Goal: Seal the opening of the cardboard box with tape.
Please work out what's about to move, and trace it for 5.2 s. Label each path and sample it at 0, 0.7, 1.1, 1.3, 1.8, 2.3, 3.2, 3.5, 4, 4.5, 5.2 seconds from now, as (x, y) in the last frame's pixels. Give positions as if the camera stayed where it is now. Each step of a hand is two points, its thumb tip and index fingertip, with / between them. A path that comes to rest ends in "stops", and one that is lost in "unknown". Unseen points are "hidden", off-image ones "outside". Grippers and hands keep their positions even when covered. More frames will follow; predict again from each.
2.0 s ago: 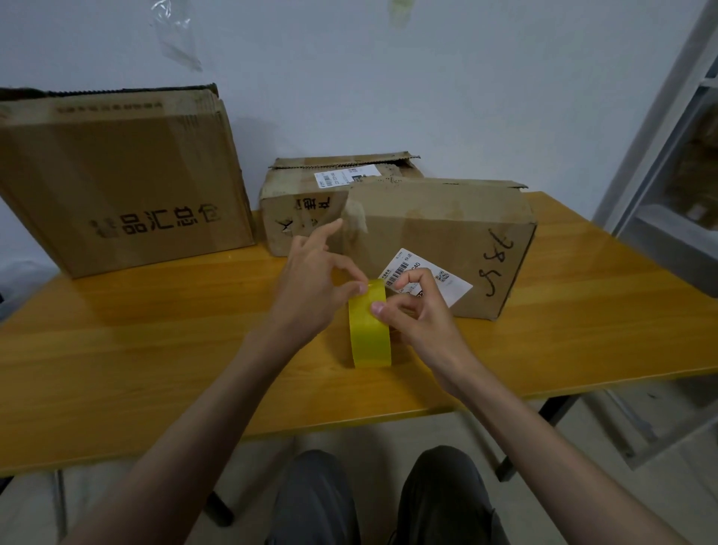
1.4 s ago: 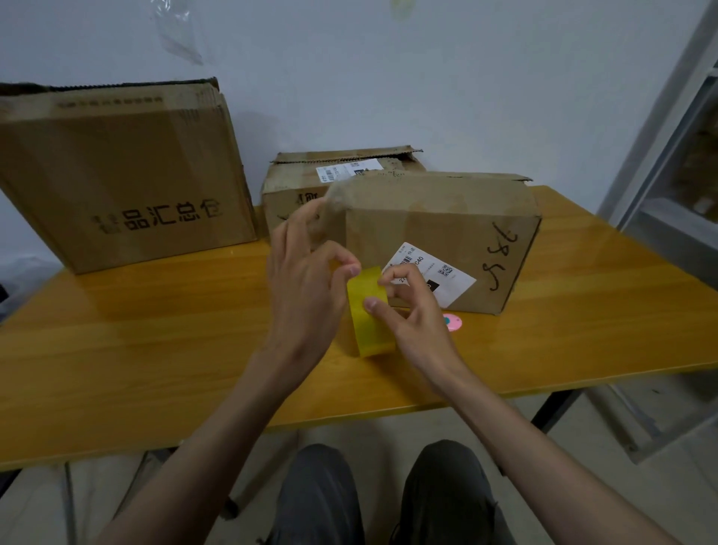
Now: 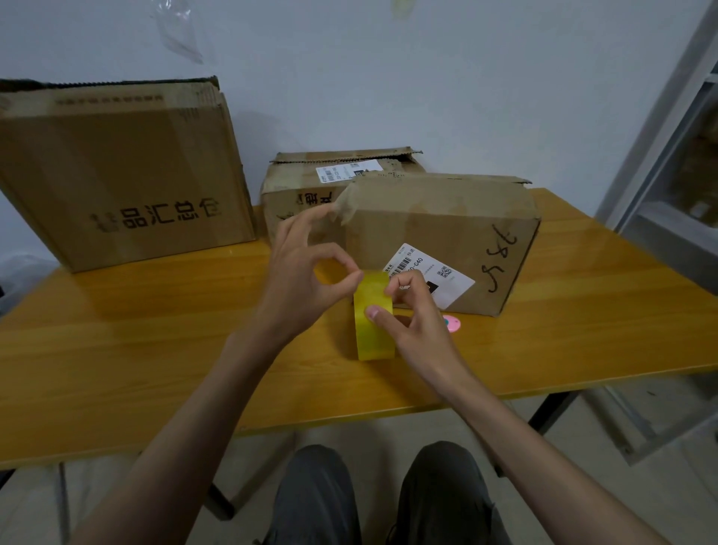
yellow packing tape roll: (374, 316) (368, 320) (475, 320) (540, 326) (599, 317) stops
cardboard box with label and handwriting: (440, 243) (440, 243) (440, 243) (440, 243) (440, 243) (440, 243) (433, 237) (397, 250) (355, 271) stops
short strip of clear tape: (346, 205) (336, 202) (381, 166) (435, 180) (468, 191) (454, 185) (502, 214) (442, 233) (432, 201) (419, 161) (436, 156)
left hand: (362, 273)/(356, 271) (361, 284)/(346, 265) (379, 224)/(371, 197) (421, 218)/(427, 191) (453, 219)/(434, 195) (441, 181)/(414, 164) (408, 233)/(417, 161) (400, 249)/(380, 177) (371, 291)/(365, 195) (387, 303)/(405, 213) (441, 150)/(413, 131)
right hand: (368, 307)/(387, 297) (362, 312)/(390, 283) (464, 308)/(488, 284) (530, 327)/(546, 303) (543, 266)/(560, 254) (460, 223)/(461, 215) (517, 213)/(527, 203) (444, 225)/(468, 224) (434, 196)/(457, 194) (418, 157)/(440, 134) (422, 177)/(431, 138)

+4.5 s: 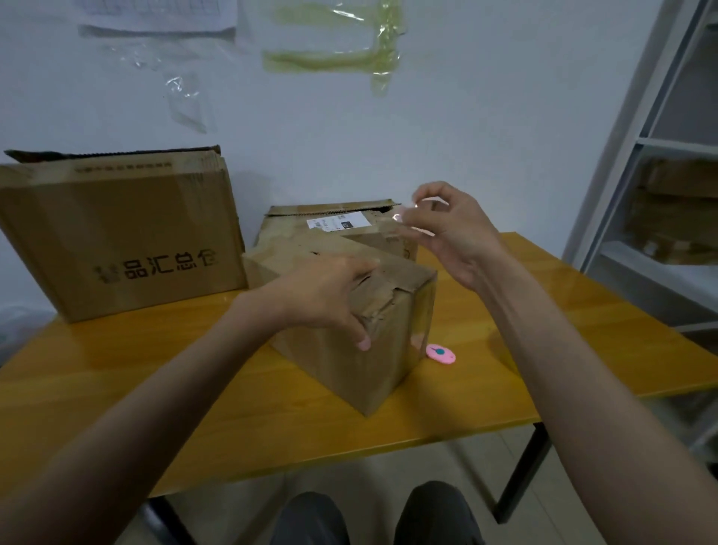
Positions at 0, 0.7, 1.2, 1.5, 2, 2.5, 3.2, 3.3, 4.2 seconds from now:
short strip of clear tape: (395, 221) (407, 219) (399, 213) (391, 214) (394, 235) (411, 225) (417, 251) (419, 252) (406, 281)
left hand: (372, 343)/(386, 263) (411, 215)/(388, 200) (379, 207)/(392, 192) (382, 195)/(376, 194) (395, 205)/(372, 181) (370, 313)/(374, 252) (393, 265)/(407, 254) (388, 259)/(401, 251) (389, 252)/(402, 246)
right hand: (393, 219)/(411, 201) (398, 235)/(403, 206) (403, 251)/(394, 193) (394, 221)/(407, 186) (408, 205)/(415, 207) (422, 216)/(430, 190) (423, 258)/(426, 222) (432, 254)/(435, 219) (416, 289)/(406, 262)

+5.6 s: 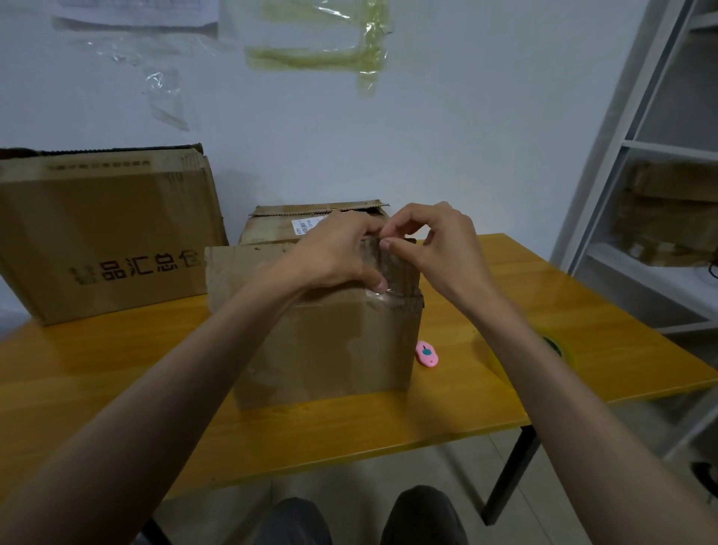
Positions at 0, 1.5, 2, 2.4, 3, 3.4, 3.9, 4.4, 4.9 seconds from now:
yellow packing tape roll: (545, 354) (545, 354) (545, 354) (545, 354) (545, 354) (545, 354) (530, 355) (501, 317) (460, 280)
cardboard box with label and handwriting: (320, 323) (324, 322) (324, 321) (325, 320) (325, 320) (323, 322) (325, 326) (323, 327) (337, 346)
left hand: (392, 287)/(398, 248) (384, 251)/(376, 254) (394, 275)/(382, 253) (395, 252)/(384, 257) (403, 264)/(389, 258) (398, 244)/(392, 241) (405, 320)/(391, 258) (390, 338)/(394, 263) (378, 319)/(377, 303)
right hand: (386, 244)/(386, 239) (371, 286)/(386, 255) (368, 308)/(381, 247) (381, 299)/(385, 269) (379, 303)/(387, 261) (386, 299)/(398, 258) (488, 363)/(530, 345) (497, 336)/(504, 319) (452, 288)/(453, 275)

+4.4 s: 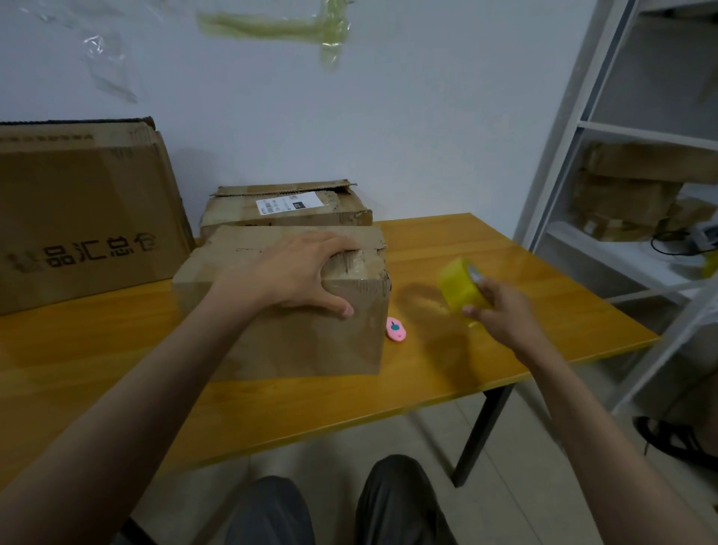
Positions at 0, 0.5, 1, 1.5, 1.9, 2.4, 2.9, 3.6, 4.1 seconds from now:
yellow packing tape roll: (463, 289) (422, 252) (424, 254) (399, 262) (387, 269) (389, 235) (385, 205) (406, 175) (403, 180)
cardboard box with label and handwriting: (287, 303) (300, 316) (300, 317) (281, 300) (279, 300) (290, 309) (295, 300) (298, 313) (298, 313)
left hand: (356, 312)/(359, 240) (340, 291)/(341, 278) (319, 315)/(346, 254) (335, 341)/(328, 258) (333, 335)/(333, 262) (357, 301)/(349, 250) (370, 283)/(364, 248) (370, 188)/(359, 166) (365, 197)/(360, 193)
right hand: (460, 308)/(467, 292) (416, 263)/(417, 249) (415, 266)/(417, 248) (395, 276)/(395, 259) (384, 282)/(385, 263) (386, 273)/(391, 249) (385, 256)/(388, 228) (395, 233)/(404, 201) (390, 242)/(401, 207)

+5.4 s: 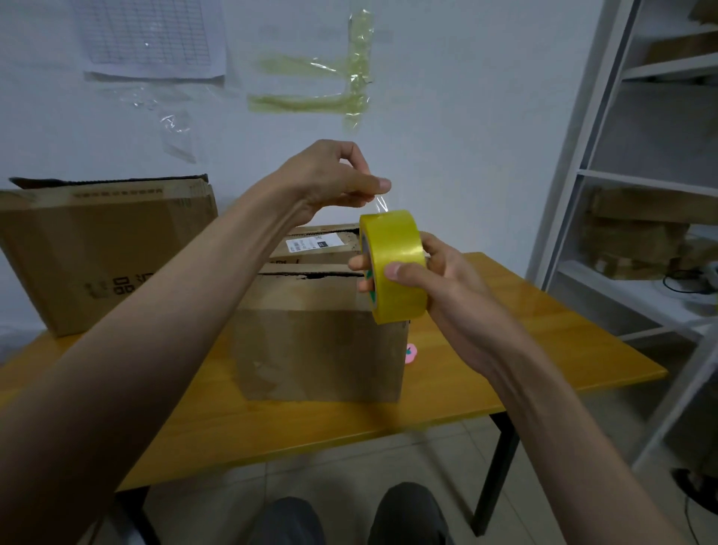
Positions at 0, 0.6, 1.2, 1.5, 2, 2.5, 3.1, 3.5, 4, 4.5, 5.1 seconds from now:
yellow packing tape roll: (393, 266) (380, 301) (386, 344) (382, 347) (382, 347) (395, 357) (393, 358) (405, 354) (401, 357) (398, 359) (397, 362)
left hand: (387, 189)/(364, 178) (373, 216)/(371, 210) (379, 242)/(378, 239) (374, 260)/(372, 259) (371, 267)/(371, 265) (372, 265)/(370, 268) (374, 253)/(372, 257) (375, 256)/(372, 259) (371, 260)/(370, 263) (366, 269)/(373, 271) (372, 279)/(384, 276)
right hand: (384, 264)/(385, 236) (370, 294)/(357, 295) (376, 321)/(362, 333) (374, 329)/(357, 337) (374, 322)/(360, 332) (383, 321)/(370, 344) (383, 330)/(373, 349) (394, 322)/(383, 341) (389, 327)/(378, 344) (385, 331)/(376, 346) (390, 334)/(376, 349)

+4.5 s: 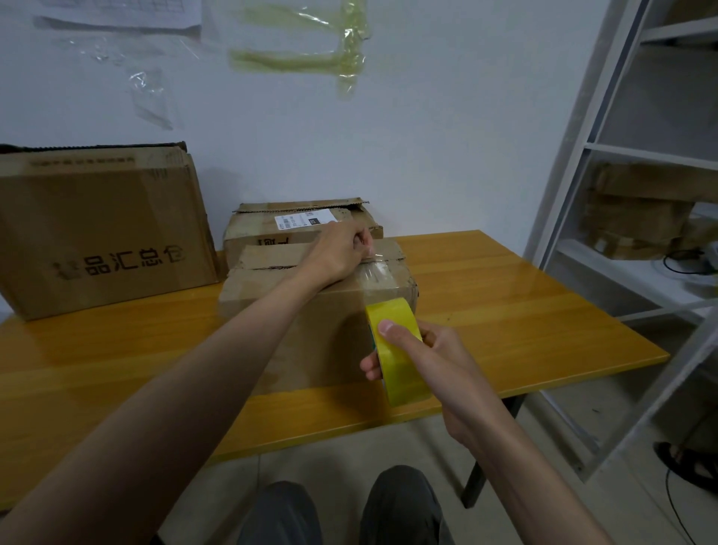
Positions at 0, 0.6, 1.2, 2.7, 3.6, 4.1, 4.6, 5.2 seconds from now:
yellow packing tape roll: (397, 351) (396, 353) (395, 347) (395, 276) (301, 241) (303, 238) (335, 238) (368, 239)
cardboard box with label and handwriting: (317, 316) (318, 316) (317, 313) (300, 298) (329, 349) (328, 342) stops
left hand: (361, 249)/(370, 252) (368, 260)/(381, 257) (358, 300)/(375, 245) (348, 248)/(334, 213) (292, 285)/(289, 281) unknown
right hand: (383, 320)/(373, 335) (389, 322)/(373, 339) (364, 378)/(379, 356) (376, 296)/(395, 294) (317, 249)/(329, 252) (315, 256)/(321, 243) (352, 241)/(358, 238) (370, 243)/(390, 223)

